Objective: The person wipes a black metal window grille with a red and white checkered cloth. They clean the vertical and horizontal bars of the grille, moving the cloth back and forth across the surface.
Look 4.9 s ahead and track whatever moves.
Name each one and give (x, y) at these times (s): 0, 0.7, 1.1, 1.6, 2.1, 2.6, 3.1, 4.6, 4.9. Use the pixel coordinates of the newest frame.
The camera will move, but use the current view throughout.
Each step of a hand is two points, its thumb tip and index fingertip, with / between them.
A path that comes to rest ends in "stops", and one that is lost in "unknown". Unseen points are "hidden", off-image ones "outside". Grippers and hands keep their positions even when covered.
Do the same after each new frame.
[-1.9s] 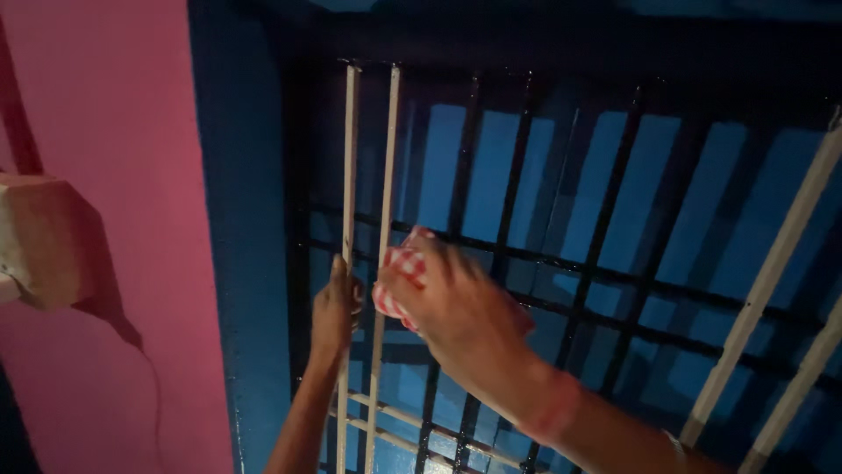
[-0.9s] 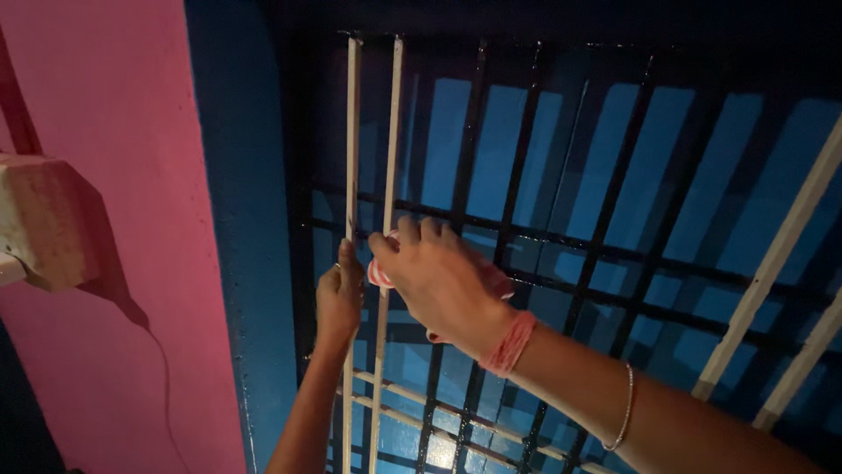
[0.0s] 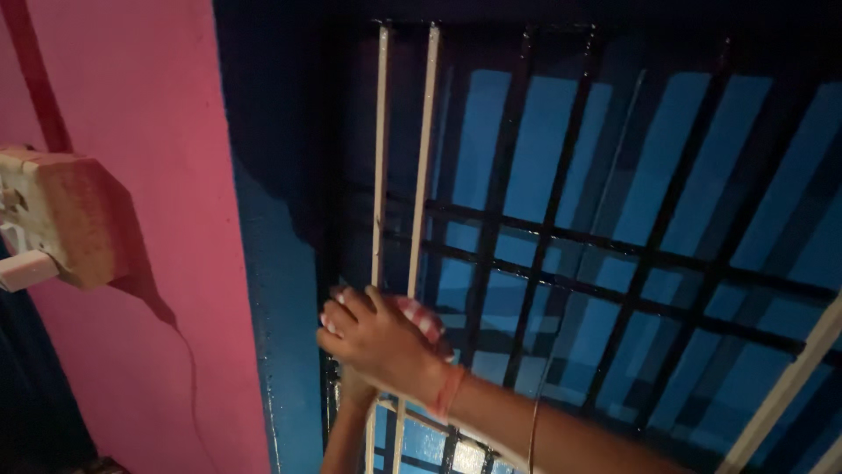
red and white checkered cloth: (401, 320) (404, 303) (391, 203) (406, 322) (533, 107) (560, 233) (546, 179) (502, 259) (470, 383)
left hand: (402, 344)/(381, 315) (395, 333)/(388, 319) (385, 332)/(385, 341) (393, 335)/(388, 327) (373, 341)/(367, 355) (378, 324)/(374, 338) (363, 238)/(374, 275) stops
right hand: (348, 342)/(332, 318) (340, 316)/(329, 301) (336, 218)/(322, 203) (360, 352)/(326, 329) (477, 123)/(474, 75) (480, 265)/(459, 241) (497, 198)/(480, 162) (464, 284)/(467, 251) (448, 398)/(448, 370)

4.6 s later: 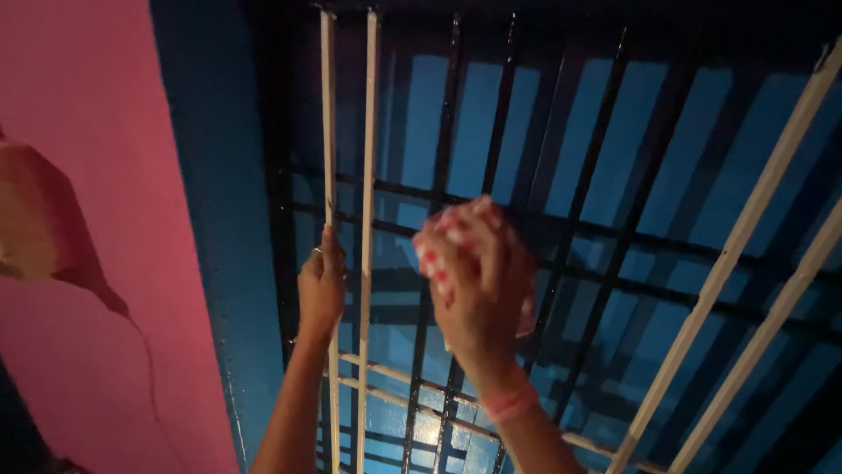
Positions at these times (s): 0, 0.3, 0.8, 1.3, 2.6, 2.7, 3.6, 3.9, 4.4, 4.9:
red and white checkered cloth: (463, 248) (438, 368) (454, 289) (453, 336) (577, 343) (567, 364) (596, 212) (588, 205) (576, 212) (559, 265)
left hand: (327, 235)/(343, 272) (327, 236)/(343, 273) (332, 236)/(345, 270) (342, 237)/(353, 270) (337, 247)/(352, 267) (344, 253)/(347, 257) (522, 284)/(488, 249) (521, 277)/(483, 253) (515, 270)/(483, 258) (514, 270)/(484, 257)
right hand: (428, 273)/(428, 242) (417, 384)/(416, 356) (431, 310)/(438, 277) (429, 351)/(437, 322) (538, 349)/(565, 317) (532, 367)/(558, 338) (556, 210)/(575, 174) (548, 221)/(560, 174) (538, 232)/(541, 186) (523, 282)/(530, 238)

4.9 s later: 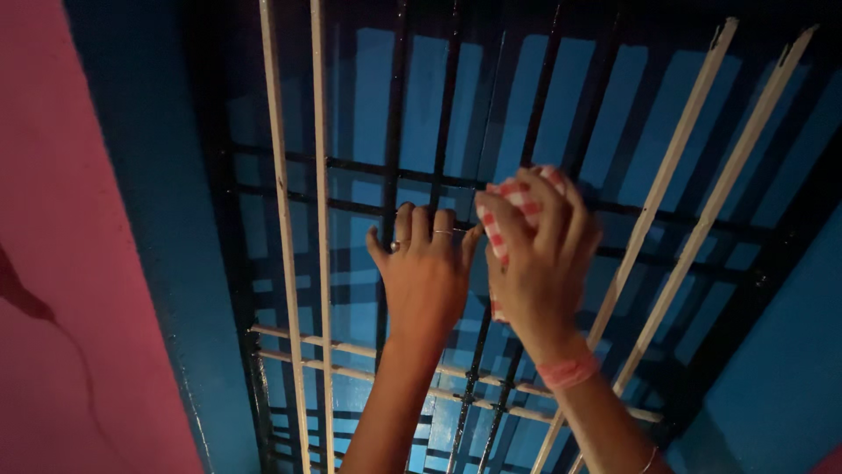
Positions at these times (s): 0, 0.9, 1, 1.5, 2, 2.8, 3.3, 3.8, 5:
red and white checkered cloth: (516, 221) (500, 325) (506, 284) (570, 46) (566, 48) (536, 131) (537, 134) (524, 170) (642, 217)
left hand: (475, 229)/(447, 220) (472, 229)/(452, 216) (467, 227)/(452, 214) (468, 236)/(458, 208) (457, 242)/(455, 208) stops
right hand: (484, 241)/(489, 198) (471, 329)/(466, 310) (478, 296)/(476, 274) (548, 39)/outside (542, 56)/outside (512, 147)/(518, 88) (515, 152)/(521, 92) (501, 189)/(508, 134) (607, 235)/(629, 191)

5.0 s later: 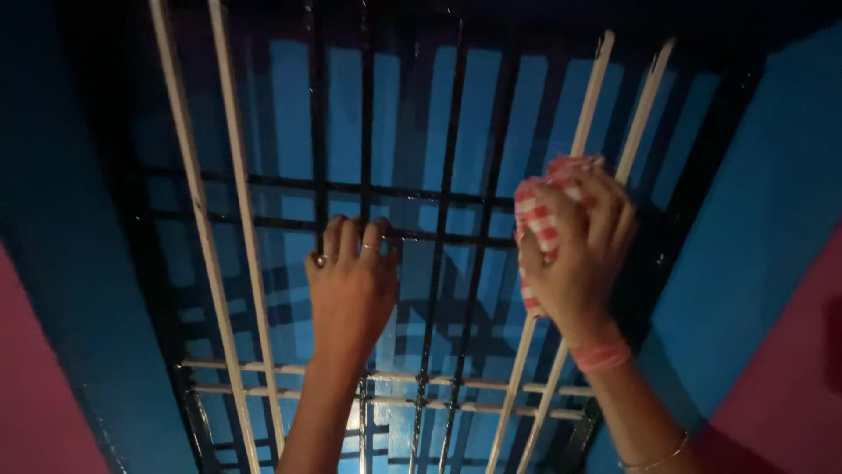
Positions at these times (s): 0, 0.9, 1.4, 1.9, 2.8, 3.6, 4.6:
red and white checkered cloth: (550, 217) (549, 207) (546, 219) (548, 215) (459, 268) (509, 111) (424, 217)
left hand: (388, 256)/(379, 223) (393, 255)/(382, 228) (399, 253)/(381, 231) (401, 254)/(383, 231) (392, 260)/(387, 225) (385, 256)/(391, 221) (368, 271)/(360, 221)
right hand: (525, 235)/(536, 195) (511, 224)/(527, 185) (510, 233)/(521, 204) (508, 230)/(521, 204) (419, 302)/(408, 278) (470, 116)/(473, 67) (389, 220)/(376, 178)

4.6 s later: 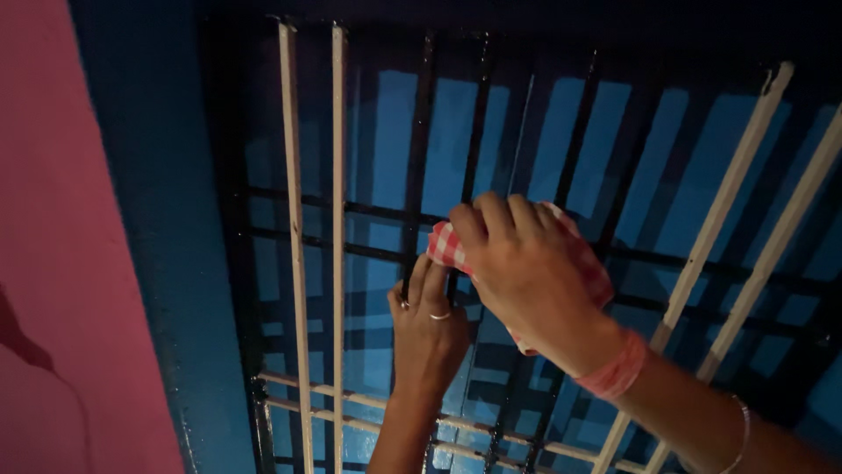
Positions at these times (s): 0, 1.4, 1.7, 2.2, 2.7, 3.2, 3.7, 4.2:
red and white checkered cloth: (513, 257) (529, 283) (544, 299) (554, 295) (581, 326) (744, 186) (730, 201) (687, 290)
left hand: (443, 304)/(444, 253) (468, 295)/(453, 272) (456, 298)/(453, 253) (449, 312)/(470, 254) (446, 310)/(470, 258) (436, 309)/(467, 258) (443, 305)/(474, 256) (435, 304)/(471, 257)
right hand: (474, 256)/(468, 213) (522, 310)/(470, 273) (530, 312)/(477, 285) (537, 334)/(480, 306) (559, 349)/(507, 320) (691, 237)/(713, 156) (675, 243)/(703, 168) (633, 320)/(649, 268)

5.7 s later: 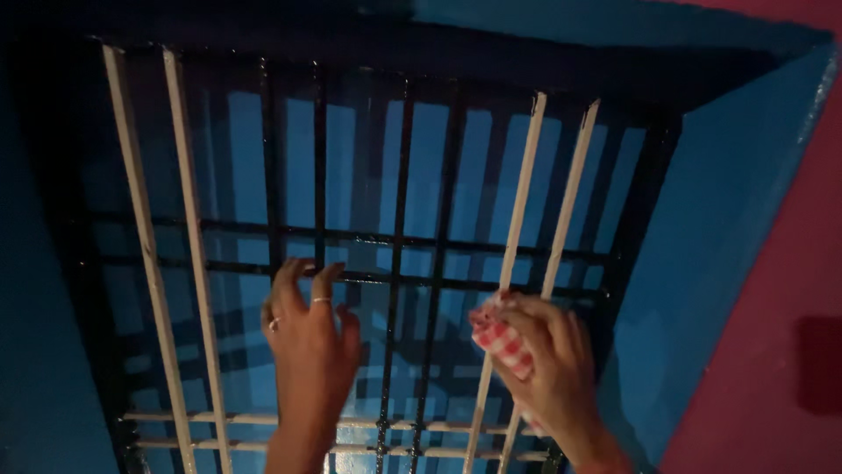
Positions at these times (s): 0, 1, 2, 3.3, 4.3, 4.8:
red and white checkered cloth: (507, 342) (580, 328) (571, 327) (595, 331) (576, 327) (577, 340)
left hand: (341, 317)/(340, 269) (490, 398)/(463, 427) (467, 307)/(448, 265) (444, 308)/(455, 272) (437, 310)/(448, 270) (433, 311)/(445, 271)
right hand: (488, 347)/(508, 299) (555, 322)/(590, 283) (554, 326)/(577, 273) (577, 341)/(590, 288) (556, 330)/(577, 278) (554, 335)/(571, 277)

